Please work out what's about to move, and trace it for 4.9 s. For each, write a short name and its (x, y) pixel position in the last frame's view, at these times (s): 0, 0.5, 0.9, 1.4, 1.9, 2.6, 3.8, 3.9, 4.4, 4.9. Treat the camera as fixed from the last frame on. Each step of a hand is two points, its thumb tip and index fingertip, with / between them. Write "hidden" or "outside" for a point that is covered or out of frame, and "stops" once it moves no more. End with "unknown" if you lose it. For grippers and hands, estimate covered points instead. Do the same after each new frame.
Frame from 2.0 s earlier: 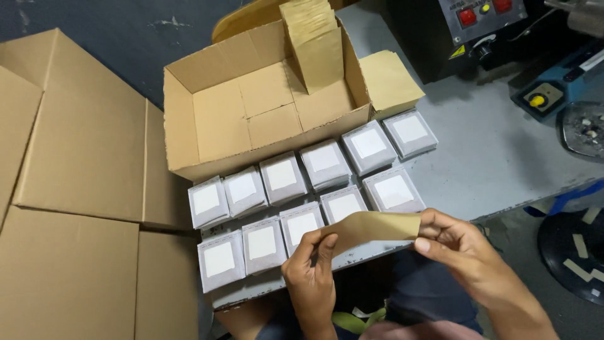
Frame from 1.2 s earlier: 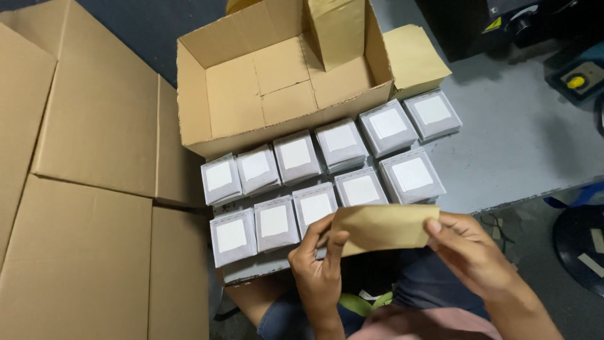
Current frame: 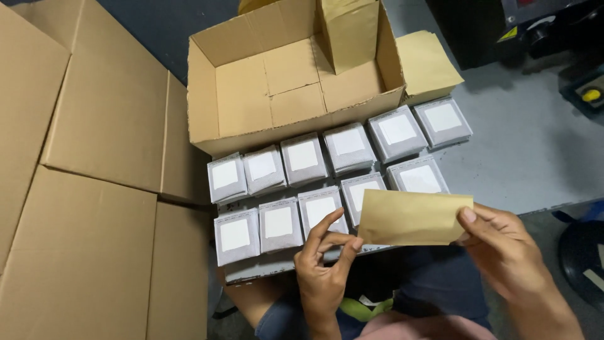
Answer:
brown paper pouch: (415, 218) (390, 223) (346, 223) (323, 217) (325, 219) (327, 216) (343, 196) (348, 197) (352, 203) (353, 207)
white filter sachet: (443, 119) (443, 119) (443, 119) (443, 119) (440, 120) (453, 120) (415, 201) (419, 203) hidden hidden
left hand: (360, 238)/(339, 208) (372, 249)/(300, 203) (352, 237)/(305, 192) (323, 220)/(285, 192) (324, 223)/(287, 195) (322, 220)/(290, 193) (344, 196)/(301, 177) (350, 196)/(305, 177) (351, 201)/(309, 185) (352, 204)/(312, 187)
right hand: (466, 212)/(433, 206) (419, 248)/(425, 266) (372, 263)/(361, 233) (462, 140)/(459, 129) (436, 137)/(466, 117) (450, 138)/(482, 123) (414, 210)/(420, 201) (413, 207)/(419, 200) (402, 222)/(390, 204) (400, 226)/(382, 204)

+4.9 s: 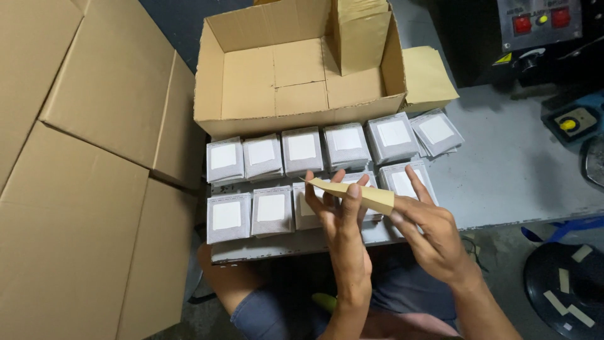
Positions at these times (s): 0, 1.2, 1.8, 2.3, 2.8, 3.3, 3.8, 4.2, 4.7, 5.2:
brown paper pouch: (352, 194) (364, 195) (361, 206) (367, 209) (371, 220) (371, 221) (358, 215) (356, 216) (384, 236) (383, 231)
left hand: (352, 189)/(313, 172) (321, 208)/(327, 204) (314, 212)/(320, 210) (323, 214)/(327, 210) (328, 220)/(331, 217) (330, 220)/(334, 213) (309, 218)/(326, 214) (303, 221)/(322, 216) (344, 229)/(350, 234) (334, 221)/(347, 234)
right hand: (393, 214)/(380, 193) (418, 188)/(412, 176) (399, 213)/(404, 196) (397, 221)/(399, 200) (394, 233)/(390, 211) (398, 227)/(395, 217) (397, 227)/(398, 216) (401, 217)/(403, 194) (430, 205)/(425, 234) (432, 197)/(435, 234)

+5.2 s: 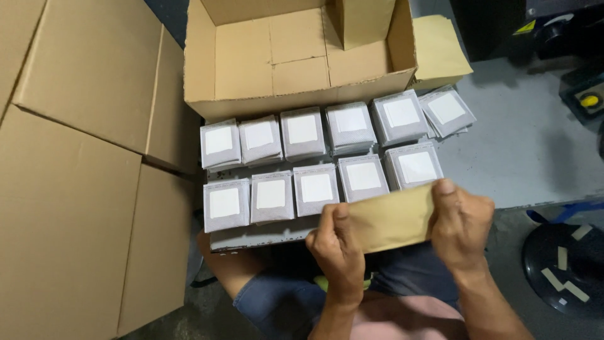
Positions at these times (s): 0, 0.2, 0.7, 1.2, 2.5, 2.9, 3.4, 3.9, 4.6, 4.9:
brown paper pouch: (391, 220) (372, 214) (388, 218) (373, 215) (423, 34) (390, 4) (377, 4) (374, 7) (381, 6) (381, 6)
left hand: (338, 211)/(351, 224) (306, 213)/(329, 216) (367, 210)/(354, 238) (339, 210)/(346, 230) (388, 39)/(383, 33) (358, 6)/outside outside (342, 8)/outside (343, 3)/outside outside
right hand: (445, 184)/(447, 223) (431, 209)/(412, 198) (408, 197)/(407, 203) (411, 194)/(424, 226) (418, 46)/(437, 25) (407, 0)/outside outside outside outside (443, 50)/(470, 20)

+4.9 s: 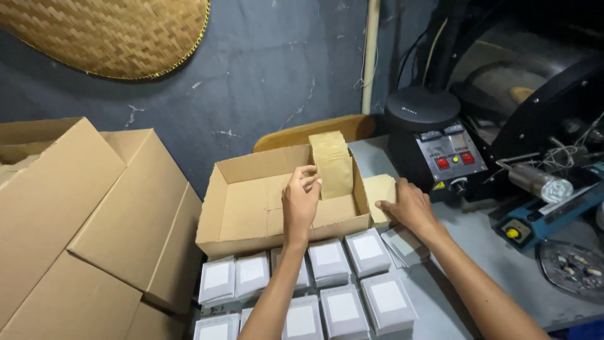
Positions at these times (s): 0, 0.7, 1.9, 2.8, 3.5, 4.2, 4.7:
brown paper pouch: (380, 196) (393, 200) (360, 257) (357, 291) (367, 319) (366, 299) (355, 285)
left hand: (318, 182)/(317, 169) (347, 253)/(347, 246) (339, 275)/(339, 274) (324, 295)/(328, 299) (331, 310)/(335, 317) (323, 291)/(325, 276) (314, 262)/(324, 263)
right hand: (383, 203)/(396, 184) (400, 193)/(408, 193) (392, 246)/(398, 236) (389, 294)/(384, 300) (402, 327)/(380, 318) (411, 303)/(384, 303) (401, 291)/(381, 302)

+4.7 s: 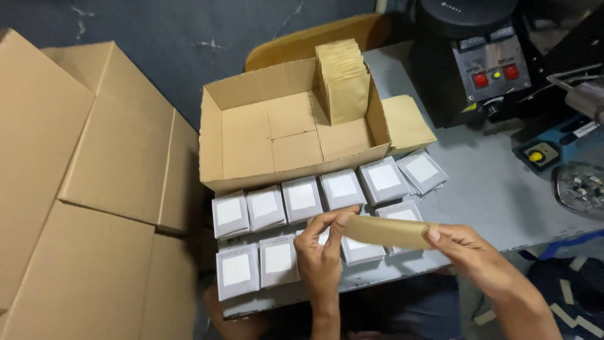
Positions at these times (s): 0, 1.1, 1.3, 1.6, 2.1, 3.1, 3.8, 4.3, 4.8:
brown paper pouch: (389, 232) (354, 214) (353, 214) (361, 216) (345, 212) (338, 213) (341, 214) (337, 217) (346, 222)
white filter sachet: (422, 170) (422, 170) (422, 170) (422, 170) (422, 170) (422, 170) (423, 171) (442, 173) (417, 223)
left hand: (346, 213)/(356, 212) (370, 223)/(325, 185) (364, 217)/(323, 188) (375, 220)/(326, 189) (375, 218)/(312, 192) (358, 215)/(303, 197) (361, 215)/(305, 198) (351, 217)/(303, 204) (359, 222)/(317, 205)
right hand: (430, 231)/(405, 238) (369, 261)/(363, 219) (366, 262)/(362, 219) (373, 256)/(373, 225) (380, 250)/(377, 218) (425, 181)/(445, 167) (424, 183)/(450, 160) (435, 181)/(450, 177) (414, 234)/(421, 222)

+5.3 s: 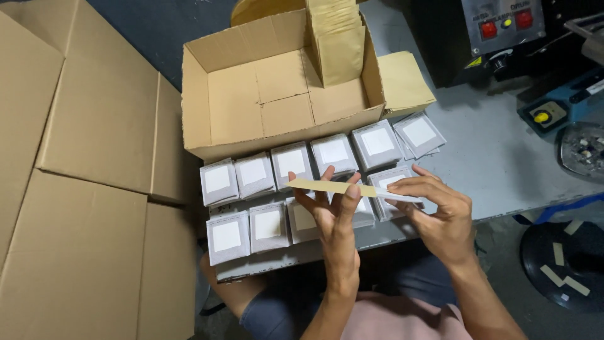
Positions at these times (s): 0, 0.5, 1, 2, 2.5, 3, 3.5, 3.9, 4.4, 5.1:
brown paper pouch: (333, 188) (336, 185) (337, 185) (368, 189) (367, 206) (368, 208) (344, 191) (357, 182) (348, 198) (330, 196)
left hand: (351, 186)/(292, 170) (352, 181)/(298, 169) (354, 181)/(299, 168) (328, 194)/(340, 200) (329, 207)/(332, 208) (326, 203)/(333, 219) (289, 203)/(313, 212) (315, 210)/(320, 198) (323, 204)/(328, 231) (299, 205)/(322, 224)
right hand: (392, 201)/(392, 190) (396, 200)/(389, 188) (379, 211)/(384, 185) (392, 188)/(426, 166) (412, 178)/(414, 210) (412, 181)/(421, 214) (378, 203)/(371, 187) (394, 171)/(397, 184) (380, 188)/(390, 212) (372, 211)/(380, 225)

